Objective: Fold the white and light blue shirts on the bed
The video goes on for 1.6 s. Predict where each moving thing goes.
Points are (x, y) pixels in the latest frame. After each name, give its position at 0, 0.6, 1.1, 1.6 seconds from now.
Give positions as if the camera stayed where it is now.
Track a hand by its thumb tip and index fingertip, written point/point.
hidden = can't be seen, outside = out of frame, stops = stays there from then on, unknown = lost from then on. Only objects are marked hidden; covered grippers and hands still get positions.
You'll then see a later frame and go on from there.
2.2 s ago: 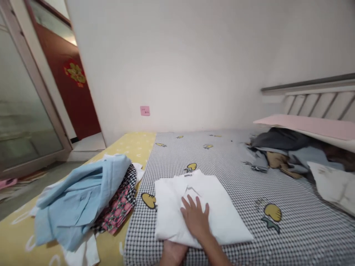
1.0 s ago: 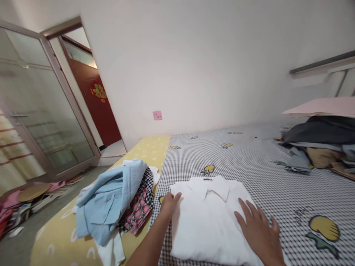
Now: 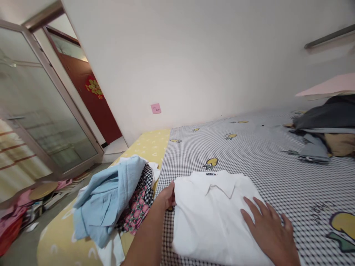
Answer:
left hand: (175, 179)/(180, 186) (174, 198)/(171, 202) (177, 178)/(177, 181) (188, 192)/(184, 182)

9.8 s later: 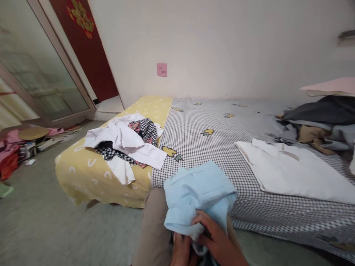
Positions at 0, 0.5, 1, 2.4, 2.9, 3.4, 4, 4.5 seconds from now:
light blue shirt: (200, 198) (220, 212) (227, 212) (169, 220) (176, 180) hidden (257, 149) (209, 145)
left hand: (197, 249)/(194, 227) (183, 224)/(169, 206) (204, 206)/(204, 200) unknown
right hand: (198, 235)/(193, 229) (243, 201)/(233, 198) (275, 209)/(264, 198) (200, 249)/(195, 236) (244, 126)/(247, 137) unknown

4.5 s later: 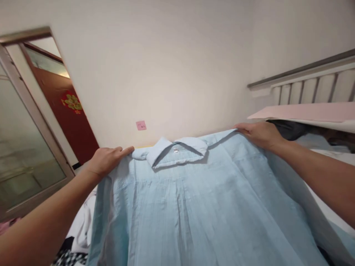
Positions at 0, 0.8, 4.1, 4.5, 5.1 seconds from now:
light blue shirt: (191, 211) (193, 218) (187, 230) (188, 227) (183, 228)
left hand: (119, 153)/(130, 149) (171, 189)/(175, 193) (72, 242)/(73, 246) (88, 190)/(80, 183) (140, 229)/(143, 216)
right hand: (236, 129)/(235, 129) (206, 183)/(202, 186) (196, 233)/(194, 218) stops

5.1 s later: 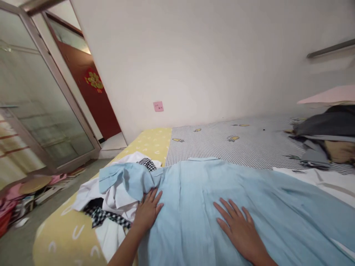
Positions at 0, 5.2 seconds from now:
light blue shirt: (202, 211) outside
left hand: (160, 202)/(162, 192) outside
right hand: (218, 218)/(215, 204) outside

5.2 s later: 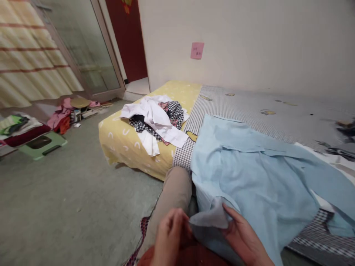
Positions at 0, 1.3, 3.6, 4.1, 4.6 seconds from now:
light blue shirt: (250, 181) (247, 179) (242, 172) (242, 172) hidden
left hand: (175, 206)/(182, 218) (196, 202)/(196, 205) unknown
right hand: (220, 205)/(218, 201) (220, 196)/(221, 192) (218, 205)/(215, 197) (272, 153)/(276, 156) unknown

